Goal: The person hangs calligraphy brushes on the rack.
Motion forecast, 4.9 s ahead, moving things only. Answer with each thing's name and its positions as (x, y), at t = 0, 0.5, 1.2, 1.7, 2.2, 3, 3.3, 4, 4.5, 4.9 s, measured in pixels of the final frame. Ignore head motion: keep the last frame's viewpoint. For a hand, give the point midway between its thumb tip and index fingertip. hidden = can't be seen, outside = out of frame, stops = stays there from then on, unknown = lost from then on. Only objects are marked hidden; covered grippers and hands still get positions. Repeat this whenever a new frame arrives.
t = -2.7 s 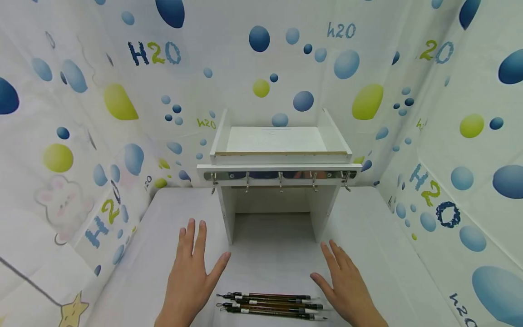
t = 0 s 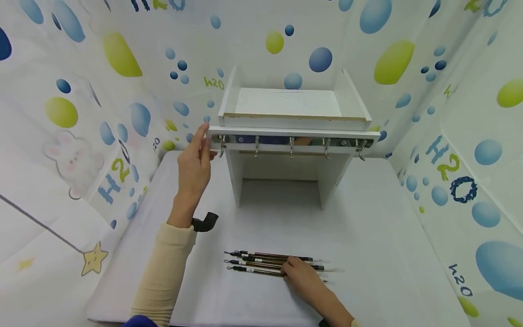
dark patterned calligraphy brush: (275, 267) (275, 267) (276, 261) (289, 241) (306, 225) (348, 204) (353, 206) stops
right hand: (278, 276) (277, 276) (280, 266) (289, 246) (302, 230) (338, 216) stops

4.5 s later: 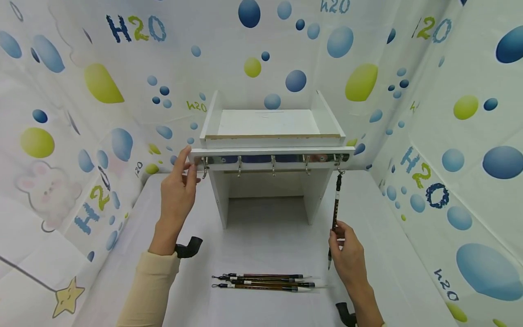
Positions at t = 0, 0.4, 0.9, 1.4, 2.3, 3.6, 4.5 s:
dark patterned calligraphy brush: (335, 218) (334, 219) (331, 215) (328, 211) (326, 200) stops
right hand: (327, 229) (326, 229) (323, 224) (319, 219) (315, 209) (317, 208) (299, 227)

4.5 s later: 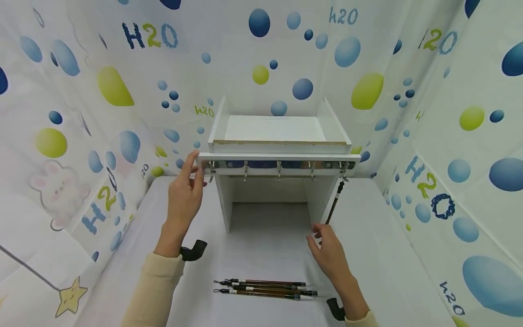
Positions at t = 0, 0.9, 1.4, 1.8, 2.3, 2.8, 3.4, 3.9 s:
reddish-brown calligraphy brush: (270, 282) (270, 282) (270, 282) (269, 281) (270, 281) (270, 282) (272, 273) (274, 259)
right hand: (304, 233) (271, 274) (269, 282) (269, 283) (269, 283) (269, 285) (270, 276) (274, 262)

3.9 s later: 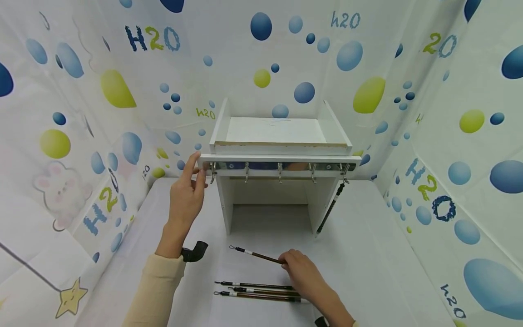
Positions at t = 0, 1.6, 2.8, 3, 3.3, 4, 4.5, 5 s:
reddish-brown calligraphy brush: (275, 261) (300, 230) (312, 222) (311, 221) (311, 221) (309, 216) (307, 211) (305, 206)
right hand: (275, 264) (293, 238) (303, 233) (303, 232) (302, 232) (300, 226) (297, 221) (295, 216)

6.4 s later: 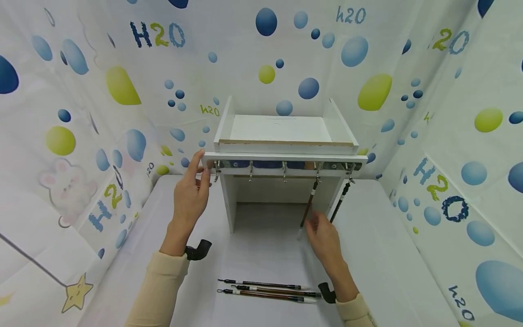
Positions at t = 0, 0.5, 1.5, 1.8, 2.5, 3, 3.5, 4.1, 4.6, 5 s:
black calligraphy brush: (266, 283) (266, 283) (266, 283) (266, 283) (266, 283) (267, 286) (267, 287) (267, 289) (271, 274) (279, 255)
right hand: (303, 219) (289, 237) (267, 275) (265, 283) (267, 291) (267, 291) (268, 290) (268, 289) (274, 276) (280, 260)

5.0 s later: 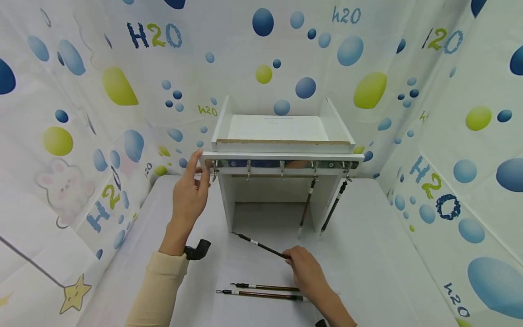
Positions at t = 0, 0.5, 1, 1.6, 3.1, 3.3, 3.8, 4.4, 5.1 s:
black calligraphy brush: (277, 253) (282, 242) (288, 234) (293, 227) (295, 221) stops
right hand: (278, 258) (283, 248) (285, 241) (288, 236) (289, 232) stops

